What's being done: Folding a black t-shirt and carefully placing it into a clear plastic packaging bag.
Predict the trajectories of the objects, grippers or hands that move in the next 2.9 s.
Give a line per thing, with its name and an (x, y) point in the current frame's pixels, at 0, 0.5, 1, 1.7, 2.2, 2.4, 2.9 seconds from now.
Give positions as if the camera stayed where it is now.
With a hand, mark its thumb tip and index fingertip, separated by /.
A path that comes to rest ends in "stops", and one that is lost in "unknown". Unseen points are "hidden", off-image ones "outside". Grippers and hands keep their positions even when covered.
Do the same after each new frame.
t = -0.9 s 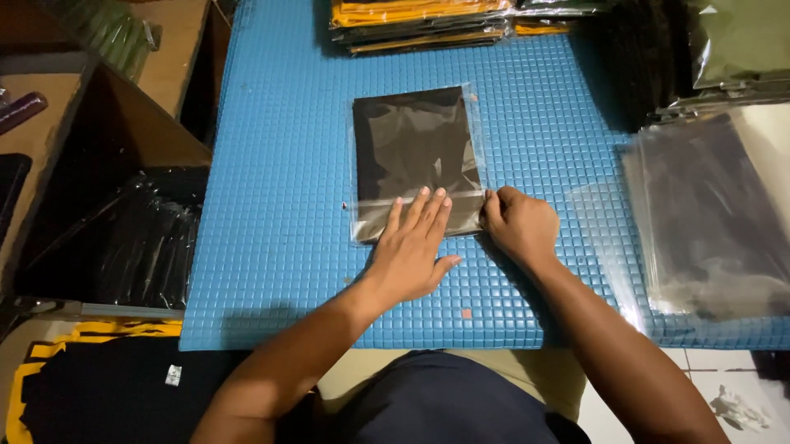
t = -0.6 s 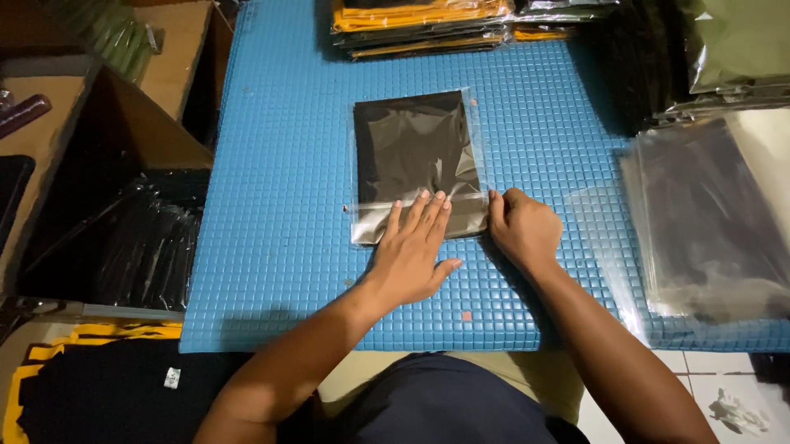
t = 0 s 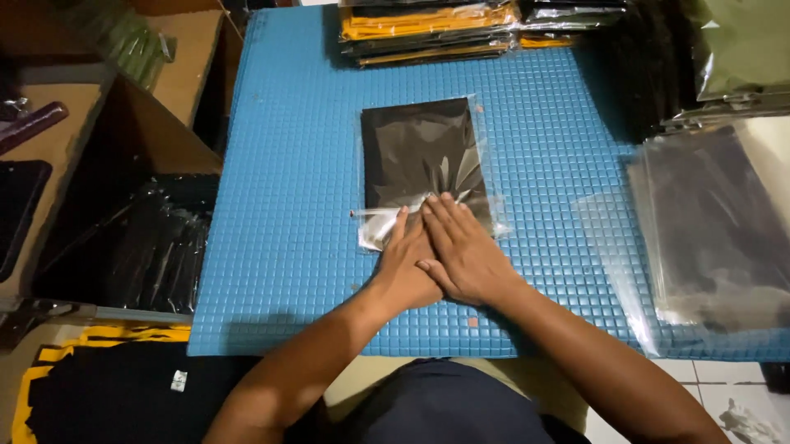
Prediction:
left hand: (450, 267)/(456, 215) (444, 270)/(422, 204) (425, 264)/(387, 207) (459, 268)/(424, 213) (448, 263)/(408, 210) (443, 260)/(406, 211) (441, 256)/(405, 208)
right hand: (418, 263)/(425, 211) (431, 269)/(449, 205) (445, 265)/(466, 202) (456, 256)/(470, 201) (456, 256)/(473, 200) (464, 256)/(487, 198) (441, 261)/(441, 210)

